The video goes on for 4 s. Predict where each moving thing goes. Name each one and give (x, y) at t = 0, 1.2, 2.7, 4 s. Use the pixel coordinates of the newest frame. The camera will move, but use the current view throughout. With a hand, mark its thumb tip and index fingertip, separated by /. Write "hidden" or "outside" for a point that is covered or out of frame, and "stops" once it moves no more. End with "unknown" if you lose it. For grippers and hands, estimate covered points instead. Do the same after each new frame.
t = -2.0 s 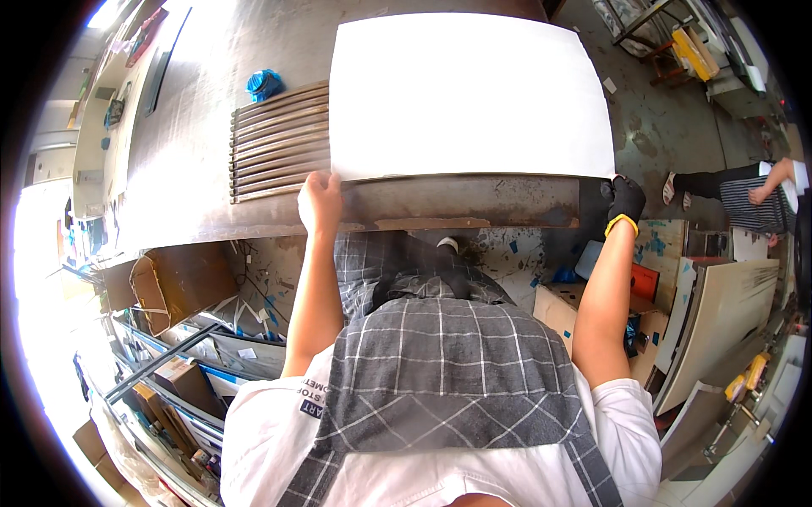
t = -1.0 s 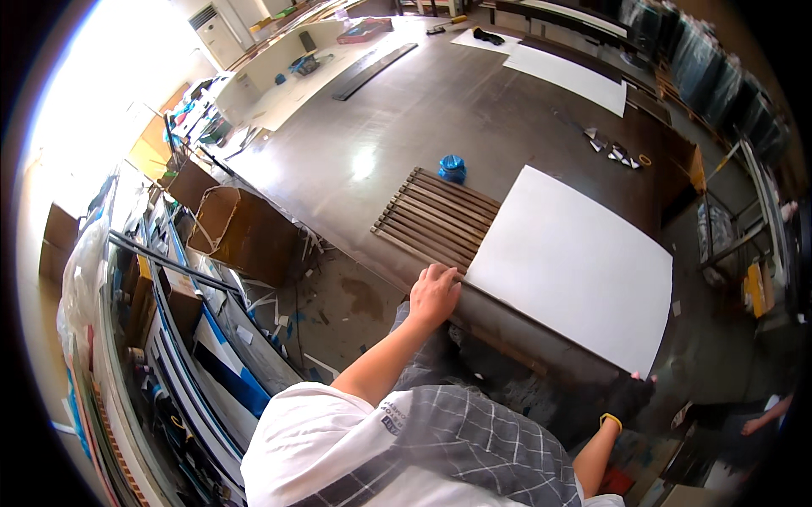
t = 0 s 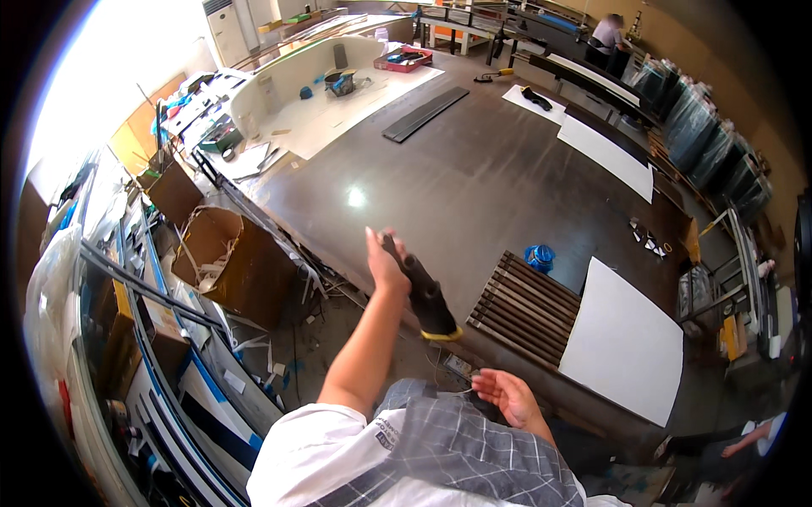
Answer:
black glove with yellow cuff: (426, 298) (387, 228) stops
left hand: (372, 230)/(392, 232) (386, 368)/(386, 364) (406, 352)/(405, 350) (95, 342)/(106, 356)
right hand: (500, 373)/(483, 370) (511, 412)/(521, 405) (441, 486)/(442, 487) (330, 282)/(332, 276)

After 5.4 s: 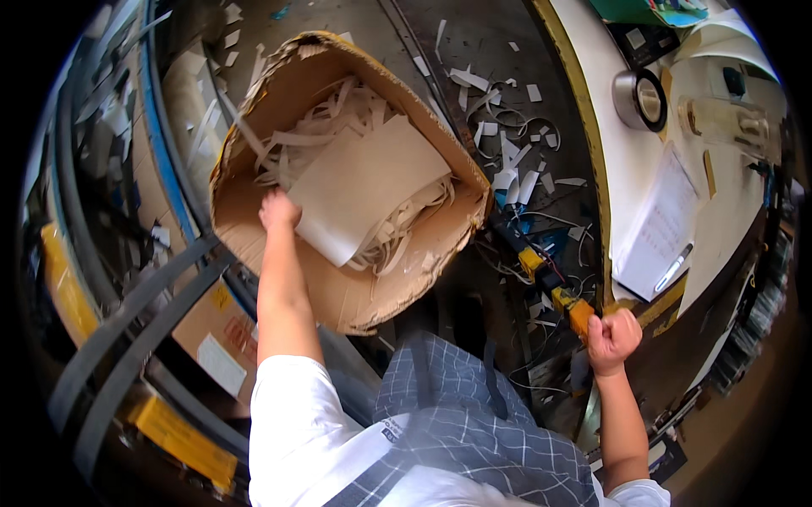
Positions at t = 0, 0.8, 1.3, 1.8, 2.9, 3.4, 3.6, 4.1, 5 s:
white paper with torn edge: (365, 188) (386, 264) (398, 359) (372, 378) (83, 130) (716, 420) (727, 399) (728, 389) (700, 320)
left hand: (296, 205)/(280, 193) (394, 292)/(375, 292) (427, 372)/(398, 362) (430, 349)/(396, 356) unknown
right hand: (591, 314)/(606, 333) (574, 299)/(585, 295) (446, 328)/(442, 312) (424, 380)/(436, 354) (471, 237)/(470, 237) (676, 455)/(668, 427) (689, 395)/(671, 376) (714, 383)/(724, 368) (690, 357)/(690, 347)

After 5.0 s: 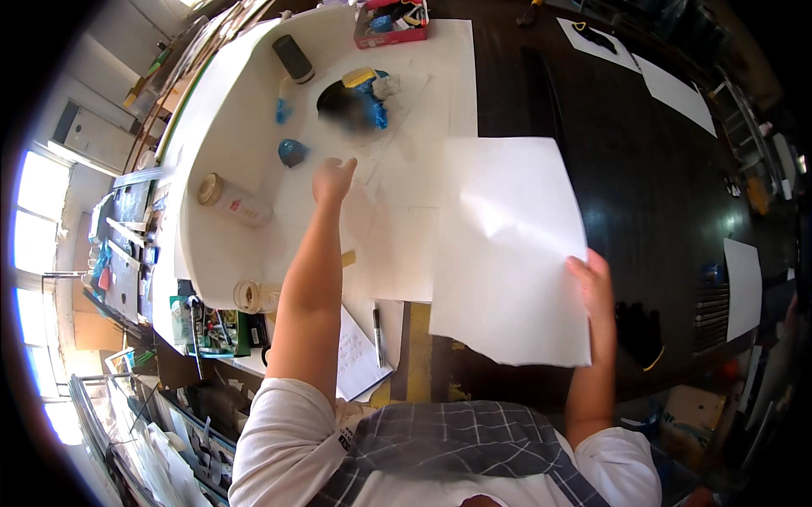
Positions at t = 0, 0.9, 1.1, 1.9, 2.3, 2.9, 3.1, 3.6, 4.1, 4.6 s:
white paper with torn edge: (510, 251) (474, 173) (456, 170) (422, 142) (418, 147) (413, 153) (413, 153) (413, 153) (413, 153) hidden
stained white liner paper: (368, 158) (372, 141) (366, 142) (362, 141) (365, 144) (351, 153) (351, 153) (351, 153) hidden hidden
left hand: (355, 161)/(338, 162) (346, 127)/(336, 142) (338, 126)/(330, 141) (334, 123)/(328, 141) (346, 126)/(334, 145) (387, 199)/(374, 179) (414, 237)/(406, 213) (466, 241)/(449, 205) (545, 381)/(570, 378) (660, 440)/(657, 454)
right hand: (571, 258)/(564, 249) (519, 199)/(517, 195) (506, 184)/(504, 184) (453, 149)/(450, 146) (454, 161)/(465, 145) (444, 220)/(454, 196) (456, 280)/(467, 258) (491, 383)/(499, 372) (637, 444)/(619, 428) (642, 498)/(643, 481)

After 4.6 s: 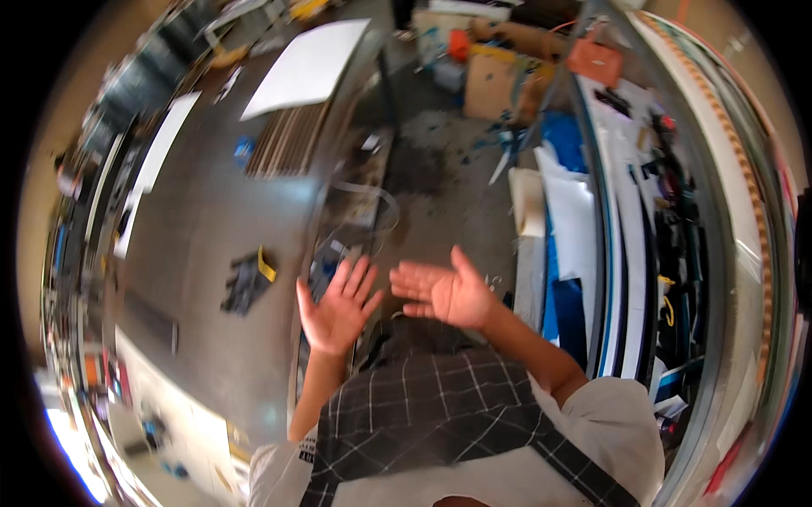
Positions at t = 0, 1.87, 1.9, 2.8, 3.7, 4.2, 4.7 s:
yellow plastic box with clear lid: hidden outside outside outside outside (310, 93) (268, 178)
left hand: (301, 281)/(348, 258) (345, 12)/(333, 19) (351, 10)/(340, 16) (393, 10)/(378, 5) outside outside (263, 236)/(257, 248)
right hand: (455, 247)/(402, 267) (473, 0)/(469, 10) outside/(469, 2) outside outside (316, 75)/(316, 90) (292, 171)/(292, 173)

